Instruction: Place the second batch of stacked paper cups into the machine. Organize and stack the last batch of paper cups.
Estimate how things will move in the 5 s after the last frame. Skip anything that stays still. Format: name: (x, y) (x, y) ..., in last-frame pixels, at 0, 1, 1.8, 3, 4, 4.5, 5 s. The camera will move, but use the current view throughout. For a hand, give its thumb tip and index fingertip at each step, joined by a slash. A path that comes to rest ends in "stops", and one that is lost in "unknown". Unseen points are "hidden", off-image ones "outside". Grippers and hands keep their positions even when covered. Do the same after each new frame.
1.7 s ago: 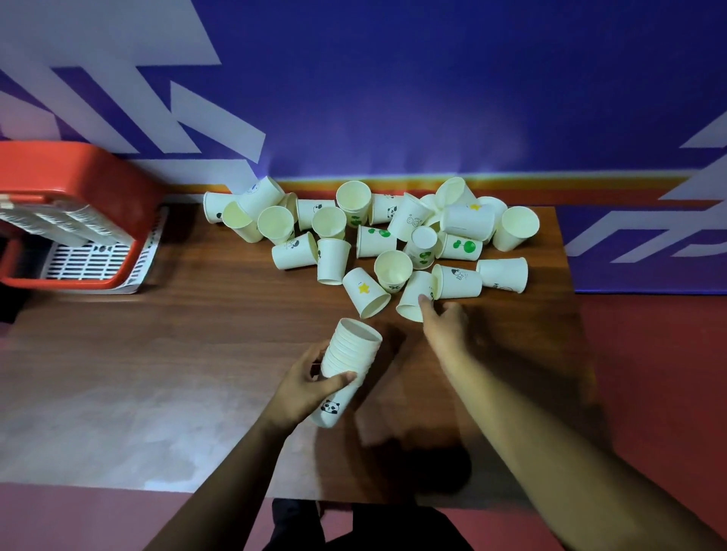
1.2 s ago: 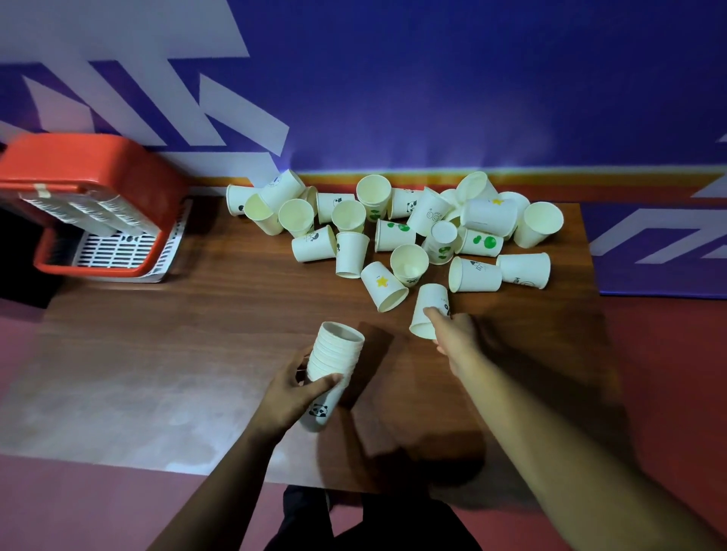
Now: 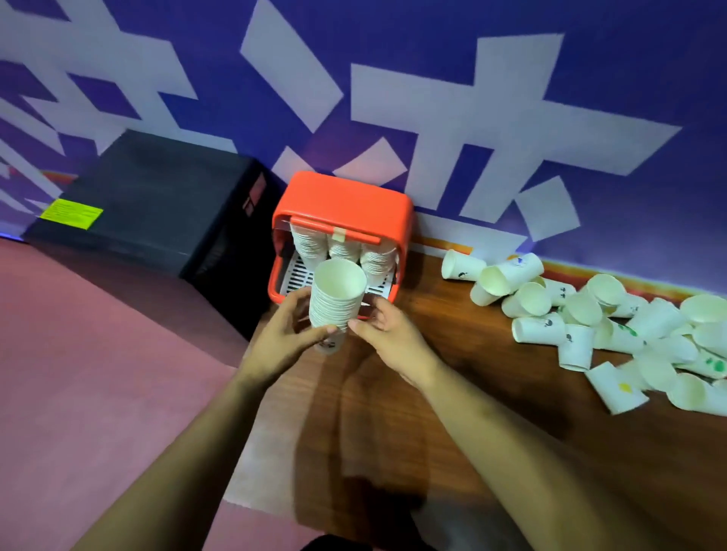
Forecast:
stack of white paper cups: (335, 301) (303, 277) stops
panda paper cup stack: (538, 329) (538, 329) (538, 329) (546, 330) (542, 392) (549, 407) (549, 407)
white printed paper cup: (576, 347) (576, 347) (576, 347) (570, 346) (580, 379) (547, 390) hidden
left hand: (336, 331)/(322, 295) (293, 293)/(293, 269) (289, 293)/(283, 283) (542, 347)/(523, 317) (533, 416)/(537, 377) (509, 338)/(507, 314) (536, 327)/(546, 292)
right hand: (348, 325)/(351, 302) (307, 290)/(313, 266) (337, 293)/(345, 280) (583, 341)/(596, 340) (579, 388)/(606, 368) (546, 410)/(574, 374) (603, 399)/(624, 394)

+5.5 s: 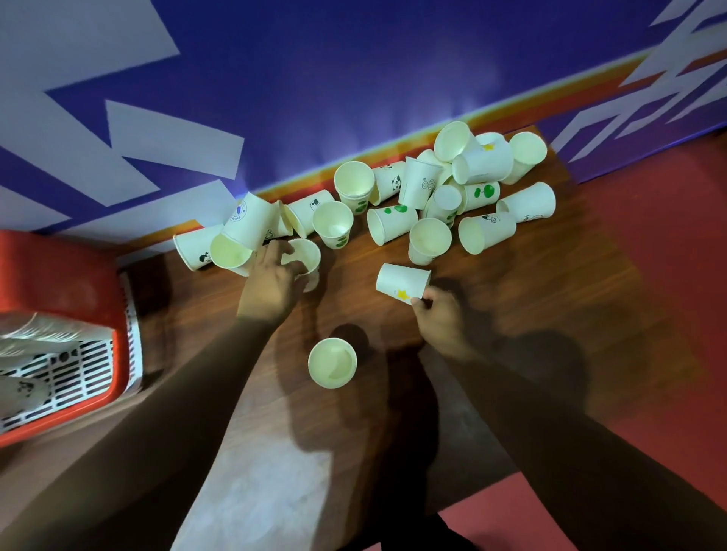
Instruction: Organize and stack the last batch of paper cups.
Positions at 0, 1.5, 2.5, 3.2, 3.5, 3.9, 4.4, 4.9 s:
white paper cup: (302, 262) (338, 359) hidden hidden hidden hidden hidden hidden
paper cup with green print: (333, 224) (333, 224) (330, 222) (276, 287) (327, 325) (358, 340) hidden hidden
white paper cup: (428, 241) (428, 241) (416, 244) (357, 341) hidden hidden hidden hidden
paper cup with panda print: (309, 212) (309, 212) (309, 212) (309, 212) (309, 212) (309, 212) (309, 212) (330, 230)
paper cup with green print: (392, 223) (392, 223) (392, 223) (392, 223) (392, 223) (392, 223) (392, 223) (388, 238)
left hand: (304, 278)/(296, 276) (347, 391)/(334, 337) (333, 239)/(322, 238) (277, 304)/(241, 265) (331, 348)/(311, 297) (365, 374)/(353, 313) (320, 237)/(302, 211) (332, 252)/(308, 223)
right hand: (414, 299)/(421, 296) (393, 344)/(404, 312) (422, 262)/(427, 257) (350, 380)/(359, 317) (366, 382)/(376, 311) (422, 316)/(432, 281) (411, 243)/(412, 212) (413, 255)/(398, 228)

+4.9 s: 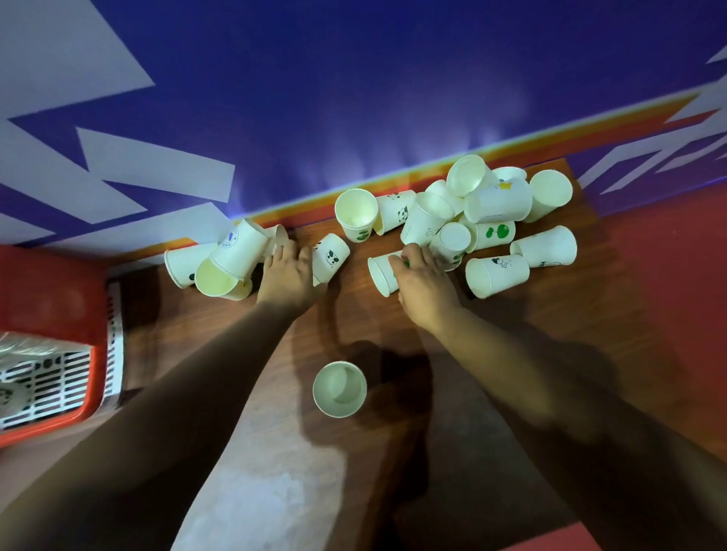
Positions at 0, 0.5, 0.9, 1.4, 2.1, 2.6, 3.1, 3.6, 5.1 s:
paper cup with panda print: (327, 258) (291, 281) (270, 338) (315, 404) hidden hidden hidden hidden hidden
paper cup with green print: (389, 272) (384, 304) (338, 380) hidden hidden hidden hidden hidden hidden
white paper cup: (222, 279) (222, 279) (222, 279) (222, 279) (222, 279) (233, 293) (235, 342) (259, 388) hidden
white printed paper cup: (425, 219) (425, 219) (425, 219) (425, 219) (425, 219) (387, 265) (323, 413) (324, 448) hidden
paper cup with blue logo: (240, 248) (240, 248) (240, 248) (240, 248) (240, 248) (240, 248) (240, 248) (240, 248) (156, 398)
left hand: (326, 284)/(304, 250) (295, 304)/(266, 276) (248, 337)/(239, 315) (324, 430)/(319, 364) (235, 298)/(204, 277) (228, 315)/(216, 312) (224, 355)/(216, 366) (253, 419)/(236, 353) (163, 424)/(127, 409)
right hand: (412, 294)/(399, 264) (372, 326)/(396, 282) (337, 417)/(349, 355) (343, 426)/(351, 377) (383, 293)/(387, 266) (393, 277)/(397, 265) (351, 404)/(359, 409) (324, 461)/(346, 381) (306, 337)/(308, 312)

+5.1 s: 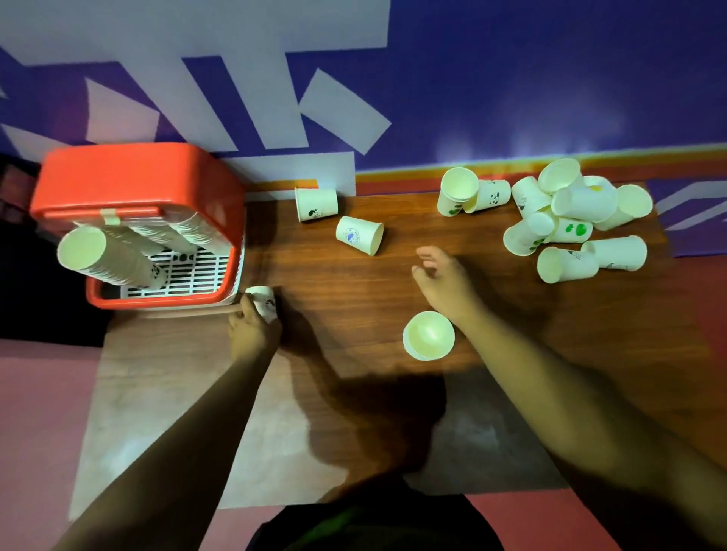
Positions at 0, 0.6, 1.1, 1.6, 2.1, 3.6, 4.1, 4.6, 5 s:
paper cup with blue logo: (261, 303) (287, 306) (338, 274) (357, 283) (410, 310) hidden hidden hidden hidden
paper cup with blue logo: (360, 234) (350, 244) (423, 278) (443, 338) hidden hidden hidden hidden hidden
paper cup with panda print: (567, 265) (567, 265) (567, 265) (567, 265) (567, 265) (567, 263) (562, 269) (472, 268) (371, 278)
white printed paper cup: (616, 253) (616, 253) (616, 253) (616, 253) (616, 253) (616, 253) (609, 253) (579, 289) (476, 342)
left hand: (276, 319)/(249, 302) (290, 308)/(272, 299) (339, 273)/(318, 266) (350, 289)/(340, 270) (415, 338)/(405, 291) (602, 267)/(586, 271) (604, 270)/(562, 244) (506, 266)/(476, 242) (397, 286)/(360, 254)
right hand: (415, 268)/(416, 251) (356, 256)/(371, 235) (421, 290)/(445, 252) (423, 350)/(444, 304) (417, 375)/(460, 330) (605, 276)/(591, 280) (630, 256)/(628, 262) (602, 284)/(596, 285) (467, 362)/(488, 298)

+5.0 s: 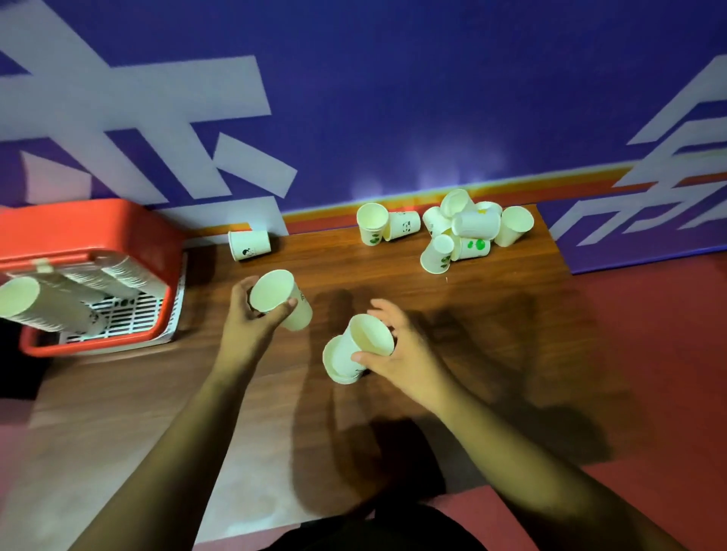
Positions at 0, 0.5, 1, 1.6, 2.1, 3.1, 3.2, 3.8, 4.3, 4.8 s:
paper cup with panda print: (281, 299) (290, 322) (340, 353) hidden hidden hidden hidden hidden hidden hidden
white printed paper cup: (362, 342) (339, 358) hidden hidden hidden hidden hidden hidden hidden hidden
paper cup with green print: (437, 253) (437, 253) (437, 253) (437, 253) (436, 254) (350, 243) (331, 254) (283, 309) (346, 335) (349, 352)
paper cup with yellow star: (476, 223) (476, 223) (476, 223) (476, 223) (474, 224) (439, 261) (412, 281) (337, 356) hidden hidden
left hand: (294, 301)/(263, 277) (296, 328)/(279, 299) (345, 385)/(338, 330) (374, 290)/(369, 279) (445, 258)/(426, 227) (351, 249)/(339, 243) (327, 261)/(316, 260) (264, 331)/(266, 313) (335, 367)/(329, 332) (350, 395)/(341, 352)
right hand: (354, 360)/(371, 303) (334, 367)/(350, 318) (355, 361)/(351, 335) (446, 294)/(447, 287) (492, 233)/(500, 233) (461, 254)/(466, 260) (431, 274)/(436, 279) (324, 388)/(330, 332) (339, 336)/(356, 306) (347, 379)/(352, 334)

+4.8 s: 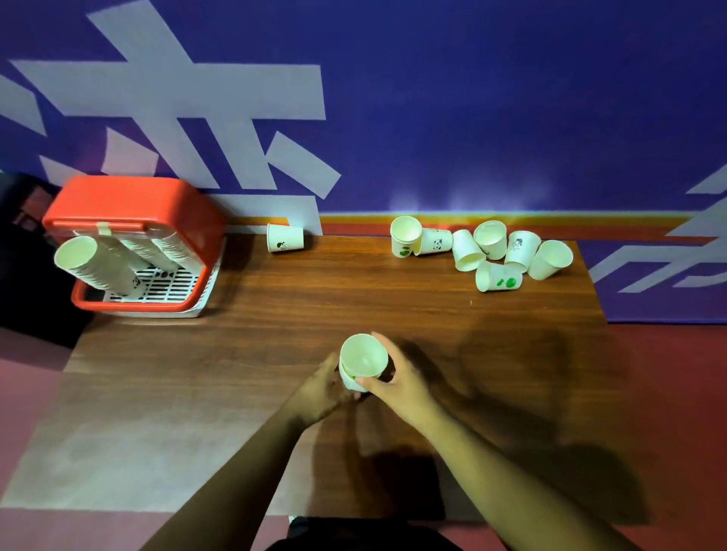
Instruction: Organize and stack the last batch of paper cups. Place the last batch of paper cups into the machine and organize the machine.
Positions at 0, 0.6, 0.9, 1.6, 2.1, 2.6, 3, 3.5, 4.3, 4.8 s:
stack of white paper cups: (97, 267) (97, 267) (97, 267) (97, 267) (101, 263) (91, 262) (81, 262) (81, 262) (81, 262) hidden
panda paper cup stack: (361, 366) (300, 355) (200, 341) (128, 266) (139, 268) (139, 262) (133, 265) stops
paper cup with black print: (285, 237) (285, 237) (285, 237) (285, 237) (285, 237) (285, 237) (285, 237) (285, 237) (287, 252) (340, 275)
left hand: (357, 398)/(355, 355) (298, 365)/(294, 333) (180, 357)/(185, 323) (84, 291)/(66, 278) (105, 281)/(87, 252) (103, 283)/(83, 256) (91, 295)/(78, 287) (226, 301)/(228, 296) (277, 243)/(282, 255) (344, 290)/(336, 262)
right hand: (357, 382)/(369, 338) (315, 313)/(310, 301) (192, 361)/(214, 314) (107, 298)/(143, 249) (123, 295)/(154, 256) (131, 291)/(158, 255) (148, 294)/(166, 273) (290, 265)/(304, 250) (301, 250)/(305, 245) (397, 251)/(409, 238)

